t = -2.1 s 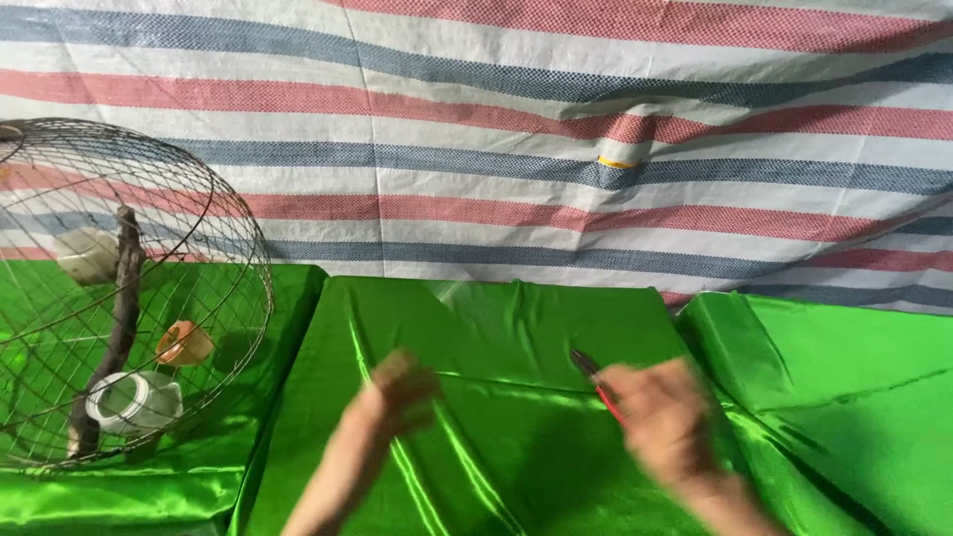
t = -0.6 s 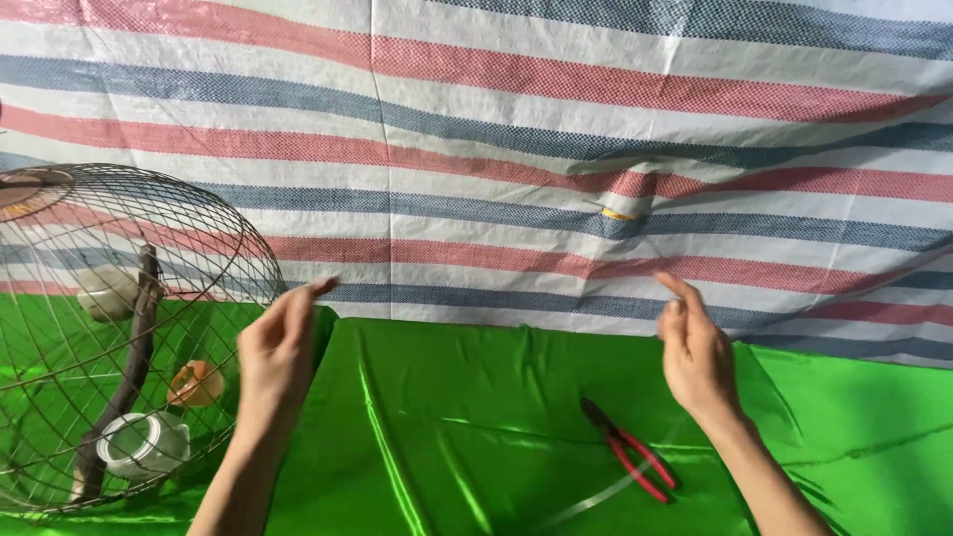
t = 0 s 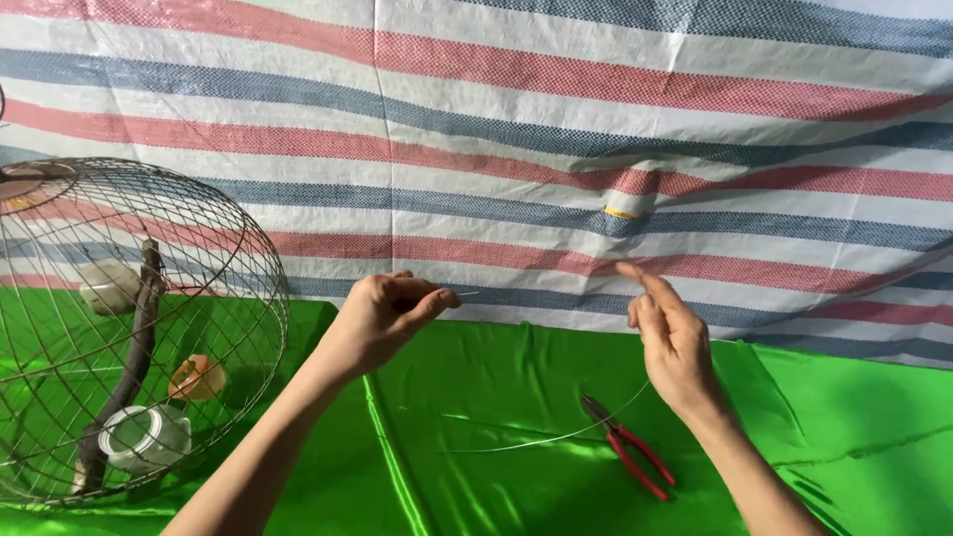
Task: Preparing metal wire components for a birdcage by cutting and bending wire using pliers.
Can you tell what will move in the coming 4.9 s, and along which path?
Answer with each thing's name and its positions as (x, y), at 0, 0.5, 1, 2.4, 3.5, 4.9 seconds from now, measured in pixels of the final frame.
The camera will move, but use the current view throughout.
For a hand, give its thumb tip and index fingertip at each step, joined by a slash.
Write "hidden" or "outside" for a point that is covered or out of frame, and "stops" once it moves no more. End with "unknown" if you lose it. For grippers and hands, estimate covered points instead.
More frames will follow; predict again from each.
thin curved metal wire: (655, 305) (602, 304) (585, 305) (600, 309) (615, 312) (610, 315)
left hand: (451, 297)/(448, 316) (483, 300)/(495, 301) (504, 287)/(510, 287) (504, 282)/(499, 283) (508, 281)/(513, 302) (480, 295)/(492, 301)
right hand: (649, 301)/(624, 269) (567, 298)/(550, 283) (565, 298)/(544, 299) (515, 274)/(510, 290) (538, 278)/(508, 272) (519, 282)/(513, 308)

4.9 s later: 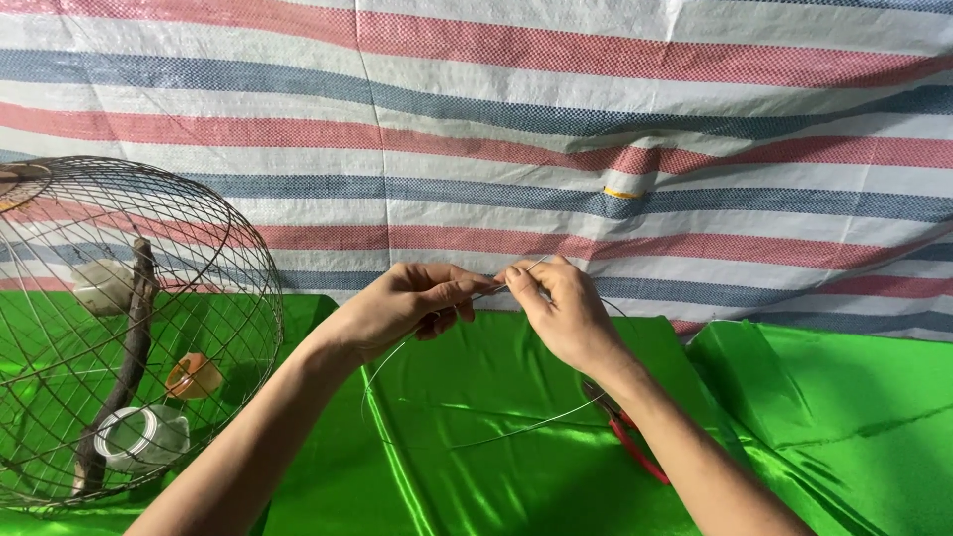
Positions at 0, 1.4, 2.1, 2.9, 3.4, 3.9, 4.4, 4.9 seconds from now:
thin curved metal wire: (606, 301) (575, 276) (523, 276) (517, 287) (544, 280) (552, 277) (527, 240) (352, 301)
left hand: (470, 284)/(483, 290) (472, 257)/(475, 278) (449, 290)/(444, 307) (437, 318)/(453, 322) (471, 305)/(470, 313) (500, 293)/(500, 295) (453, 247)/(450, 262) (507, 303)/(478, 319)
right hand: (511, 269)/(506, 297) (516, 247)/(518, 287) (490, 274)/(497, 310) (479, 307)/(472, 326) (502, 296)/(491, 324) (523, 285)/(487, 240) (630, 303)/(626, 293) (618, 456)/(637, 429)

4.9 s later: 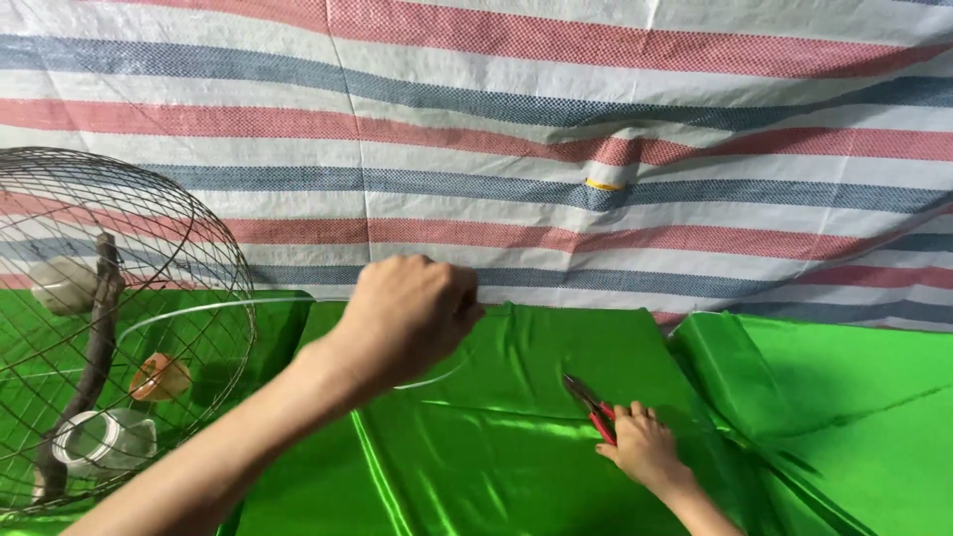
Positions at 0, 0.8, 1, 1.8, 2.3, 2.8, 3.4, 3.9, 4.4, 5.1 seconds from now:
red-handled cutting pliers: (600, 415) (528, 468) (524, 465) (505, 443) (502, 444) (496, 443) (496, 450) (497, 452) (499, 445) (499, 442)
thin curved metal wire: (313, 299) (264, 397) (267, 405) (260, 403) (261, 406) (259, 412) stops
left hand: (476, 299)/(447, 316) (457, 397)/(449, 404) (469, 420)/(468, 426) (457, 400)/(459, 418) (456, 401)/(457, 417) (452, 409)/(452, 425) (442, 407)/(445, 423) (444, 408)/(446, 423) stops
right hand: (598, 449)/(617, 421) (525, 487)/(514, 475) (515, 476)/(510, 484) (496, 460)/(499, 416) (494, 462)/(510, 415) (489, 464)/(498, 417) (488, 469)/(496, 423) (489, 476)/(501, 420) (497, 460)/(508, 448) (493, 465)/(498, 418)

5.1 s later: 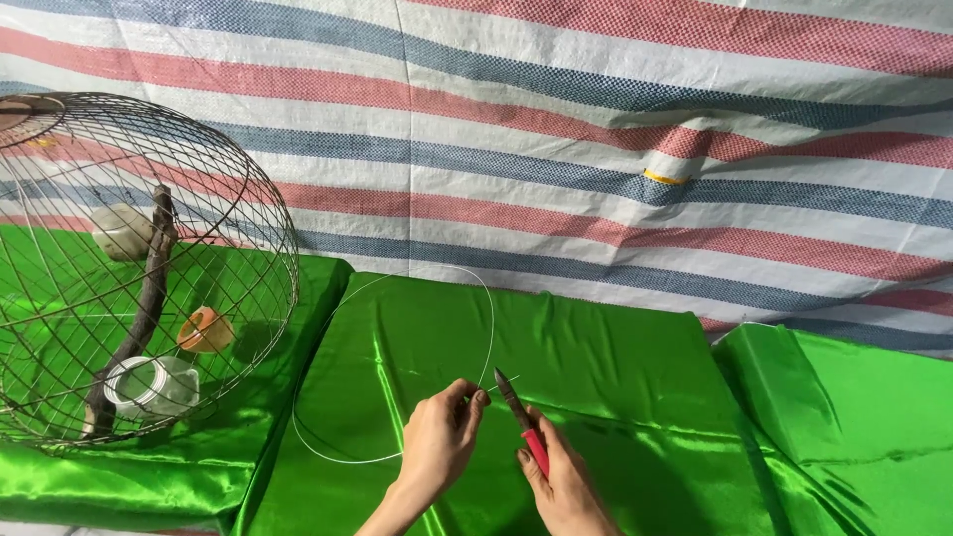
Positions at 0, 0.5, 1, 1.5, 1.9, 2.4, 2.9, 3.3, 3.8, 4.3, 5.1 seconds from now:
red-handled cutting pliers: (530, 433) (534, 424) (546, 433) (546, 449) (547, 458) (526, 468) (525, 470) (523, 474) (523, 475) (521, 470) (526, 452)
thin curved metal wire: (296, 381) (296, 385) (297, 391) (287, 384) (303, 368) stops
left hand: (483, 396)/(482, 411) (483, 401)/(495, 409) (495, 398)/(509, 408) (491, 418)/(496, 416) (477, 393)/(488, 389) (486, 412)/(465, 437) (484, 413)/(459, 434) (477, 417)/(451, 436) (474, 433)/(473, 433) (468, 414)/(476, 411) (474, 403)/(476, 417)
right hand: (521, 455)/(529, 408) (544, 438)/(550, 405) (545, 462)/(548, 411) (557, 482)/(561, 408) (546, 497)/(540, 461) (529, 507)/(517, 467) (515, 512)/(519, 451) (536, 468)/(520, 456) (528, 483)/(508, 479) (559, 485)/(493, 486) (548, 454)/(490, 461)

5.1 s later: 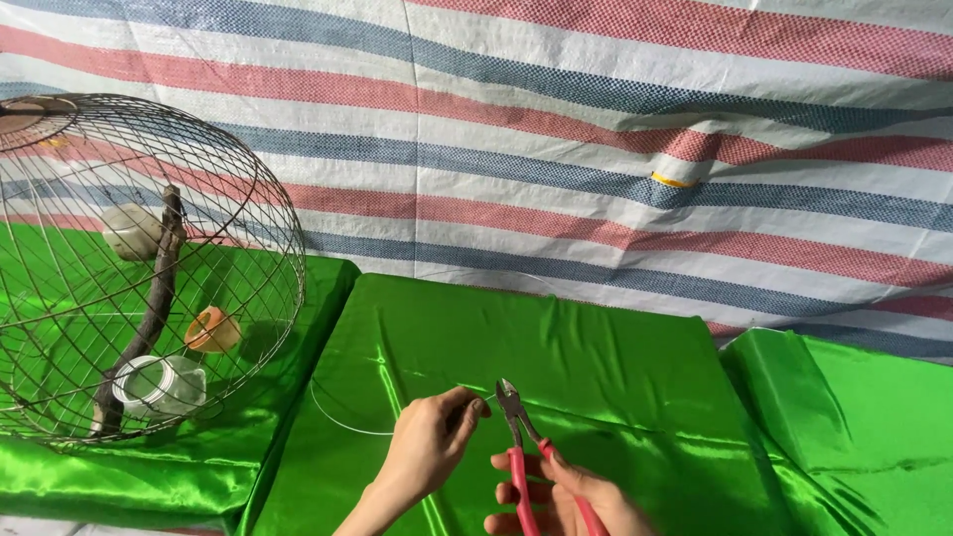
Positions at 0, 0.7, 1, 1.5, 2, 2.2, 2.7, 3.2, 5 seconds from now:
red-handled cutting pliers: (533, 454) (529, 433) (537, 437) (529, 436) (531, 435) (532, 434) (540, 466) (587, 472) (648, 459)
left hand: (481, 404)/(482, 418) (477, 386)/(482, 406) (476, 388)/(483, 408) (477, 390)/(485, 413) (480, 393)/(486, 414) (474, 383)/(490, 405) (491, 399)/(494, 408) (489, 443)/(490, 448) (365, 219)/(370, 244)
right hand: (555, 456)/(497, 463) (538, 422)/(494, 429) (551, 425)/(494, 425) (542, 429)/(495, 426) (522, 454)/(517, 438) (521, 459)/(514, 441) (545, 483)/(522, 462) (584, 491)/(585, 445) (419, 367)/(407, 370)

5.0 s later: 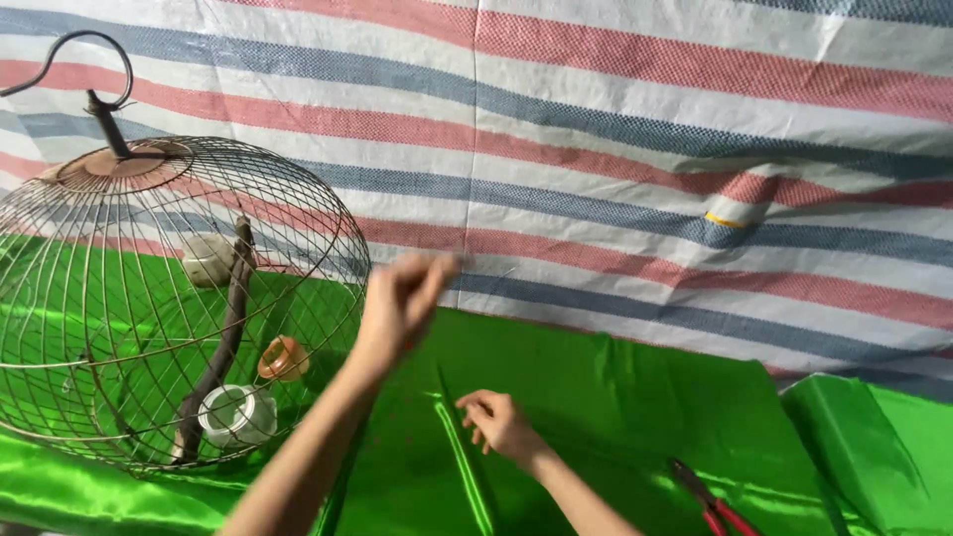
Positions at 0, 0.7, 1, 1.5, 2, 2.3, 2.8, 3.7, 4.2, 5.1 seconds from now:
thin curved metal wire: hidden outside (735, 399) (668, 481) (704, 453) (705, 439) (698, 431) (664, 425) (647, 365) (481, 340)
left hand: (449, 268)/(450, 292) outside (503, 182)/(519, 193) (568, 375)/(580, 378) (577, 375)/(595, 377) (589, 381)/(588, 387) (625, 387)/(648, 388) (606, 401)/(629, 378) (664, 390)/(675, 385) (609, 312)/(595, 349)
right hand: (470, 409)/(458, 411) (687, 383)/(676, 380) (793, 380)/(779, 366) (735, 460)/(679, 395) (701, 390)/(675, 380) (692, 382)/(669, 372) (676, 382)/(649, 383) (645, 375)/(649, 405) (667, 385)/(650, 414) (616, 303)/(590, 313)

